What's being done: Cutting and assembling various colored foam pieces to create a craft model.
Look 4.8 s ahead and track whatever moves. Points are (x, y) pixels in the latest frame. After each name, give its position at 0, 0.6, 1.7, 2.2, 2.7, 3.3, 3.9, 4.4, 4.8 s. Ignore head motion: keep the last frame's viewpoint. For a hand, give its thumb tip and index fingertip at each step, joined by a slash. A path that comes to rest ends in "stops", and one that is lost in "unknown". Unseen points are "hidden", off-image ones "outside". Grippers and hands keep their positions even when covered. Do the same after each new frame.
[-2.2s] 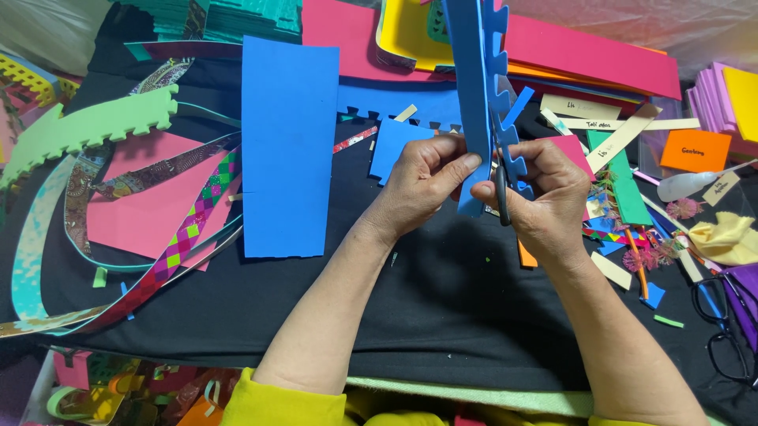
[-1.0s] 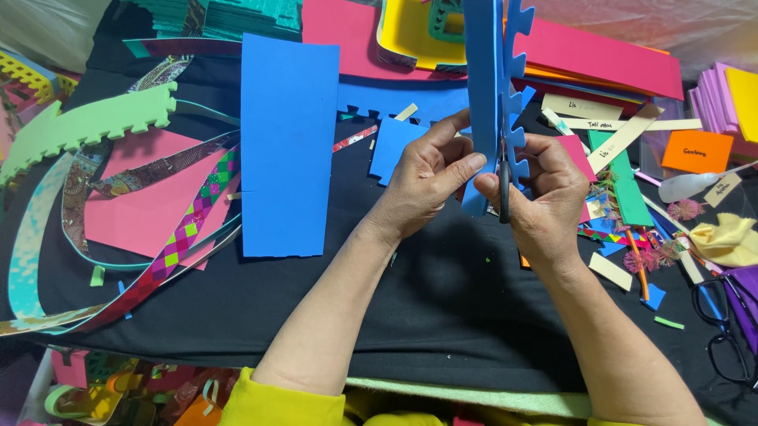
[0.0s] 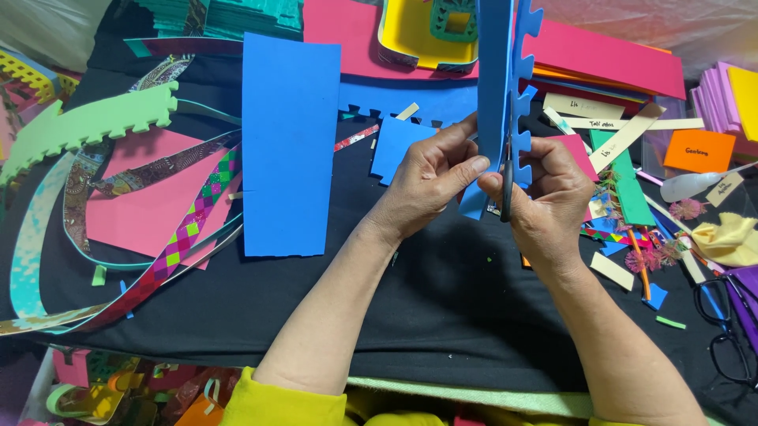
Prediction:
black-handled scissors: (508, 175) (512, 174) (518, 168) (521, 165) (525, 167) (521, 169) (515, 168) stops
toothed blue foam edge strip: (521, 101) (527, 102) (532, 107) (536, 106) (537, 111) stops
left hand: (488, 157)/(494, 107) (487, 159)/(496, 111) (486, 164)/(497, 116) (487, 165)/(500, 115) (490, 168)/(505, 116) stops
right hand: (483, 172)/(509, 141) (485, 169)/(508, 137) (489, 168)/(509, 139) (495, 163)/(512, 139) (498, 167)/(511, 144) (494, 166)/(509, 140) (486, 167)/(505, 142) stops

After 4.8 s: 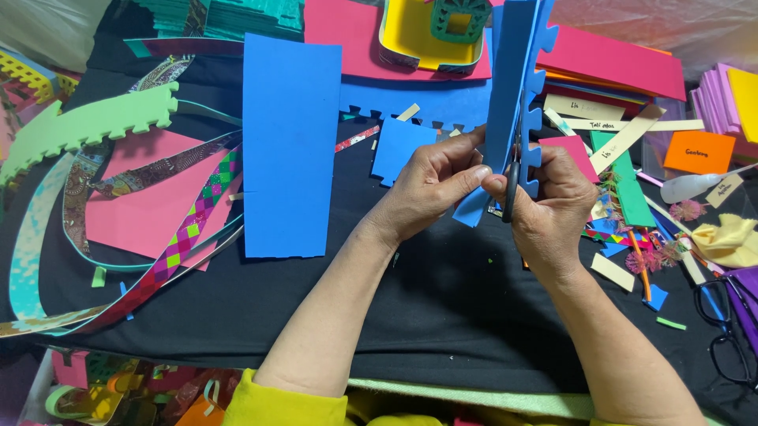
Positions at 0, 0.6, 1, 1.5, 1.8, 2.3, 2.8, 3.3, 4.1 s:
black-handled scissors: (513, 173) (527, 170) (530, 166) (519, 172) (528, 167) (555, 146) (479, 226) (484, 221) (458, 259)
flexible blue foam strip: (503, 110) (512, 115) (507, 113) (493, 113) (511, 122) (494, 114) (397, 86) (388, 80) (346, 81)
straight blue foam strip: (515, 110) (525, 115) (521, 113) (506, 113) (522, 122) (505, 114) (404, 86) (396, 80) (353, 76)
toothed blue foam edge strip: (533, 115) (547, 116) (547, 116) (530, 115) (544, 122) (574, 117) (459, 217) (467, 193) (453, 238)
left hand: (491, 167)/(506, 122) (501, 171)/(518, 121) (494, 169)/(512, 117) (487, 164)/(501, 114) (493, 177)/(510, 131) (475, 167)/(491, 126) (404, 138)/(424, 104) (414, 127)/(419, 108) (386, 119)/(382, 111)
right hand: (486, 172)/(511, 149) (504, 164)/(525, 145) (505, 163)/(526, 142) (492, 174)/(504, 147) (502, 167)/(517, 145) (529, 151)/(544, 139) (494, 245)/(485, 199) (486, 242)/(474, 198) (467, 237)/(458, 228)

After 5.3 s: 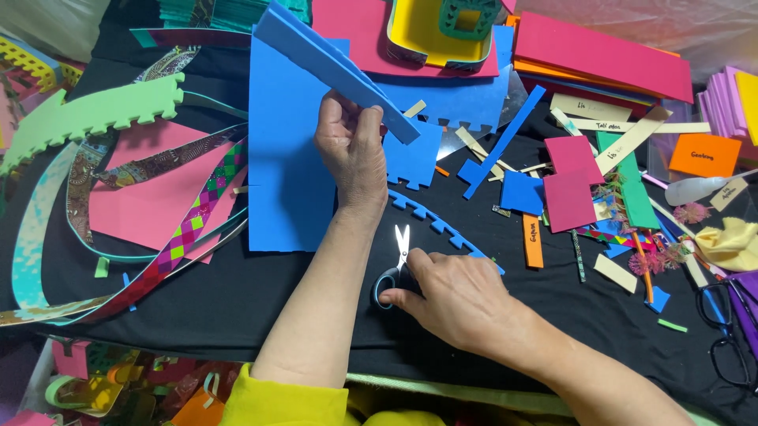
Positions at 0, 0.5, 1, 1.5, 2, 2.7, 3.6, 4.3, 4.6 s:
black-handled scissors: (400, 265) (426, 272) (463, 170) (447, 187) (455, 183) (455, 184) (457, 181) (480, 171) (570, 127)
flexible blue foam strip: (335, 73) (363, 70) (412, 93) (413, 88) (433, 89) (437, 91) (436, 84) (442, 76) (519, 102)
straight blue foam strip: (342, 67) (371, 68) (422, 90) (424, 86) (444, 89) (448, 92) (446, 84) (452, 76) (527, 106)
left hand: (381, 109)/(372, 94) (393, 114)/(393, 90) (429, 131)/(431, 93) (428, 131)/(433, 94) (441, 138)/(448, 102) (443, 142)/(453, 105) (447, 137)/(454, 104) (436, 140)/(437, 91) (463, 162)/(489, 106)
right hand: (388, 293)/(421, 281) (447, 289)/(432, 254) (471, 184)/(463, 153) (432, 207)/(447, 165) (437, 201)/(452, 164) (436, 202)/(456, 157) (440, 204)/(457, 153) (466, 180)/(468, 141) (553, 134)/(559, 102)

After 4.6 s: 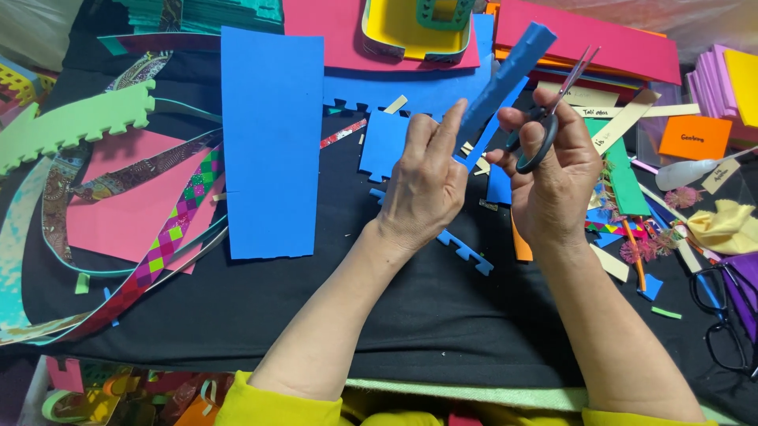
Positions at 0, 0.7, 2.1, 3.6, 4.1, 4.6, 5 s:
black-handled scissors: (550, 116) (585, 114) (444, 184) (495, 185) (497, 196) (498, 204) (498, 204)
flexible blue foam strip: (497, 92) (537, 120) (425, 91) (380, 93) (413, 90) (400, 88) (462, 132)
straight blue foam strip: (506, 96) (545, 126) (438, 92) (390, 94) (422, 91) (411, 89) (482, 131)
toothed blue foam edge strip: (448, 237) (448, 237) (448, 237) (448, 237) (448, 237) (447, 214) (502, 216)
left hand: (444, 157)/(466, 99) (494, 166)/(504, 130) (422, 118)/(434, 106) (377, 102)/(390, 91) (408, 117)/(413, 96) (409, 117)/(404, 94) (457, 159)/(469, 145)
right hand: (532, 124)/(539, 90) (545, 116)/(570, 98) (418, 187)/(437, 166) (483, 212)/(497, 186) (526, 216)/(502, 206) (502, 228)/(481, 219) (497, 167)/(532, 72)

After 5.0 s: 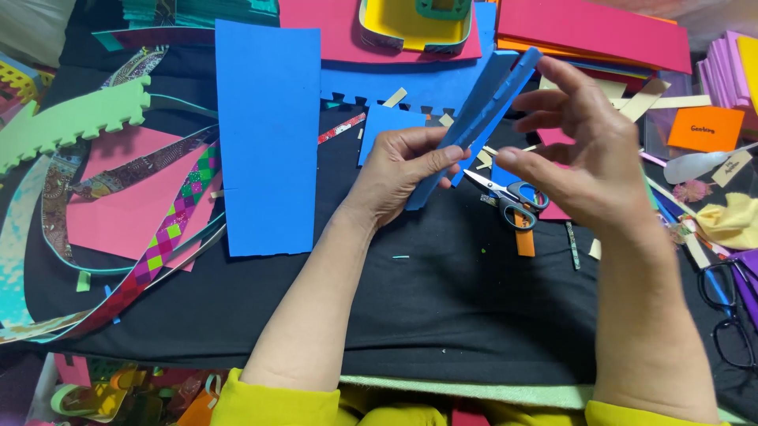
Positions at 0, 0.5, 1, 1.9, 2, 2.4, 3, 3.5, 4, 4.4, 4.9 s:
flexible blue foam strip: (464, 124) (447, 108) (471, 139) (461, 156) (468, 152) (445, 161) (435, 155) (463, 144) (485, 129) (330, 71) (379, 89)
straight blue foam strip: (483, 124) (609, 150) (591, 167) (549, 210) stops
toothed blue foam edge strip: (490, 211) (605, 217) stops
small blue foam tile with teeth: (388, 124) (388, 124) (388, 124) (388, 124) (388, 124) (388, 124) (388, 124) (388, 124) (388, 124) (388, 124) (407, 159)
clear plastic sheet: hidden hidden hidden hidden hidden hidden hidden hidden hidden (441, 131) (487, 121)
left hand: (459, 152)/(471, 138) (444, 132)/(463, 131) (461, 148)/(482, 139) (455, 136)/(459, 116) (475, 151)/(470, 117) (451, 131)/(454, 109) (449, 124)/(443, 105) (469, 159)/(452, 103) (467, 173)/(466, 121) (336, 75)/(348, 83) (383, 92)/(393, 88)
right hand: (500, 160)/(537, 61) (613, 116)/(627, 64) (519, 116)/(493, 103) (447, 174)/(468, 133) (451, 166)/(474, 131) (460, 180)/(484, 121) (442, 189)/(458, 141) (447, 176)/(464, 129) (475, 161)/(489, 106) (426, 171)/(430, 154) (482, 163)/(483, 165)

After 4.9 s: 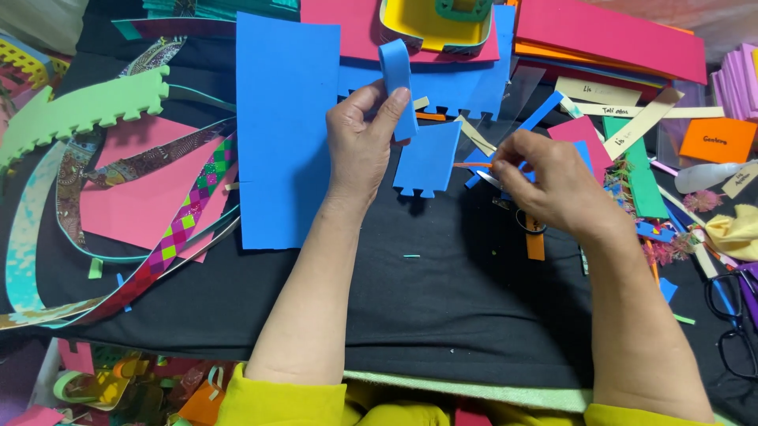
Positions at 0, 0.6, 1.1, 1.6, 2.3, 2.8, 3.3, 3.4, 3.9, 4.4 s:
flexible blue foam strip: (399, 89) (387, 85) (354, 73) (359, 74) (374, 83) (376, 85) (435, 118) (437, 119) (426, 113) (400, 102)
small blue foam tile with teeth: (428, 159) (433, 180) stops
long thin orange foam stick: (476, 164) (519, 162) (429, 223) stops
short orange foam stick: (431, 116) (431, 116) (431, 116) (431, 116) (431, 116) (399, 136) (456, 159) (459, 157) (489, 138) hidden
clear plastic sheet: (503, 124) (509, 123) (515, 99) (510, 106) (500, 128) (511, 113) stops
small cream strip: (420, 103) (420, 103) (420, 103) (403, 123) (468, 127) stops
left hand: (404, 91)/(412, 88) (392, 87)/(401, 93) (356, 73)/(367, 73) (363, 77)/(373, 76) (379, 84)/(388, 107) (378, 86)/(386, 88) (441, 120)/(441, 114) (443, 120)/(443, 116) (436, 116)/(434, 117) (407, 103)/(410, 96)
right hand: (496, 166)/(497, 168) (543, 164)/(545, 145) (450, 127)/(450, 124) (437, 127)/(443, 128) (526, 135)/(518, 128) (414, 124)/(417, 132) (464, 147)/(458, 137) (469, 147)/(463, 135) (497, 132)/(502, 121) (518, 191)/(501, 190)

